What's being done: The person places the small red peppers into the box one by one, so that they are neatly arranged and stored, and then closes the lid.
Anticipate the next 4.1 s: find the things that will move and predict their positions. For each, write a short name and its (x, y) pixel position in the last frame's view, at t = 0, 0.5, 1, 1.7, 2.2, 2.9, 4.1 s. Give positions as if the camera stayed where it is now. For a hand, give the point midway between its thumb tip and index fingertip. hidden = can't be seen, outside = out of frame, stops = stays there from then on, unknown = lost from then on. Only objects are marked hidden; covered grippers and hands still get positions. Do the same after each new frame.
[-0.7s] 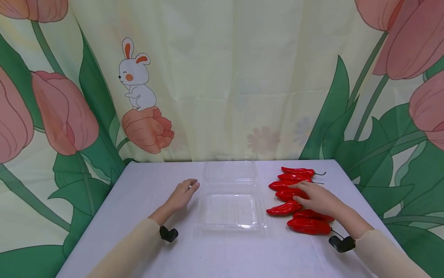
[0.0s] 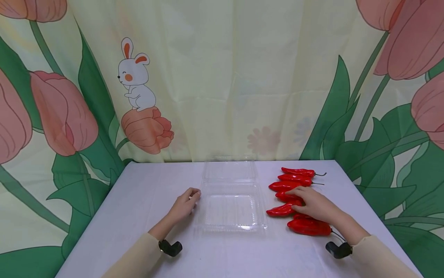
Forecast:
red chili pepper: (286, 209) (286, 210) (285, 208) (284, 207) (284, 204) (286, 195) (270, 195)
left hand: (202, 193) (200, 200) (203, 204) stops
right hand: (293, 206) (292, 211) (291, 213) (289, 212) (290, 209) (294, 201) (277, 198)

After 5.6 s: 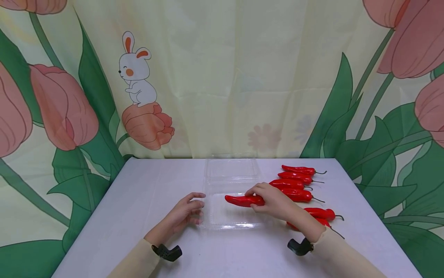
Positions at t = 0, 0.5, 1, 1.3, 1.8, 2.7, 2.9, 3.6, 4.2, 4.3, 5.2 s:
red chili pepper: (245, 201) (239, 205) (235, 209) (233, 212) (231, 215) (228, 218) (227, 218) (226, 218) (227, 216) (227, 215) (226, 212)
right hand: (252, 205) (246, 209) (243, 212) (240, 215) (237, 218) (233, 218) (231, 220) (230, 217) (232, 213) stops

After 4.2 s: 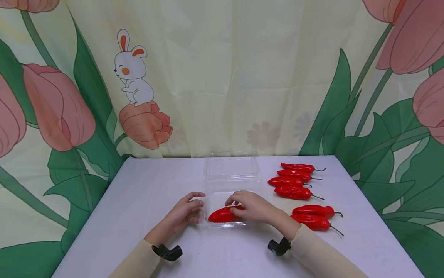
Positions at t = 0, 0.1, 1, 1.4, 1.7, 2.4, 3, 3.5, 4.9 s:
right hand: (231, 212) (232, 211) (231, 211) (237, 209) (245, 210) (260, 213) (280, 216) (293, 222) (320, 226)

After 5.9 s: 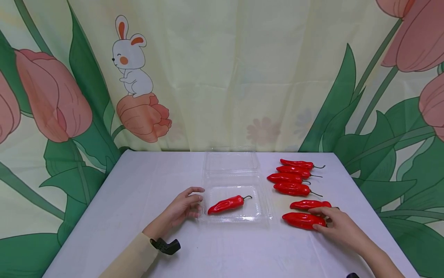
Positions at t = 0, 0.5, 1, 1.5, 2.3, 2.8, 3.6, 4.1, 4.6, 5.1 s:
plump red chili pepper: (304, 221) (303, 220) (304, 215) (298, 210) (287, 204) (277, 201) (257, 196) (248, 195) (241, 192) (232, 190)
right hand: (314, 222) (314, 222) (314, 218) (307, 213) (297, 206) (286, 203) (267, 197) (257, 195) (249, 192) (241, 190)

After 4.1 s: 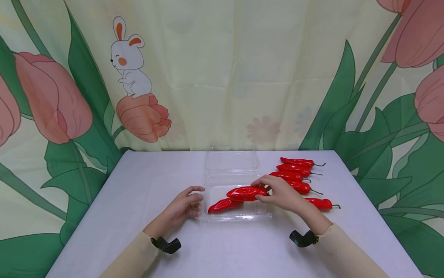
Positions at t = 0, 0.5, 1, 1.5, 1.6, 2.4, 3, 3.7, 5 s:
plump red chili pepper: (248, 194) (240, 191) (232, 189) (229, 190) (228, 190) (226, 200) stops
right hand: (256, 194) (249, 191) (240, 189) (237, 189) (236, 190) (234, 198) (234, 197) (236, 194) (251, 191)

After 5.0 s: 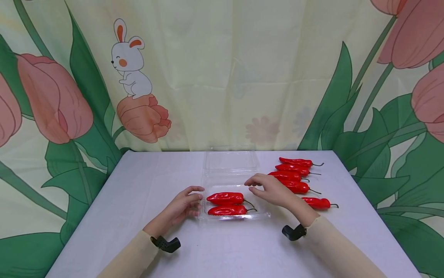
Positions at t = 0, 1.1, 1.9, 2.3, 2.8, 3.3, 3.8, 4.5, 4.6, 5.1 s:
slender red chili pepper: (311, 202) (311, 202) (311, 202) (309, 203) (309, 203) (309, 202) (308, 201) (304, 200) (303, 200) (300, 197)
right hand: (250, 190) (273, 195) (292, 203) (300, 207) (308, 208) (309, 206) (308, 204) (305, 204) (304, 203) (301, 200)

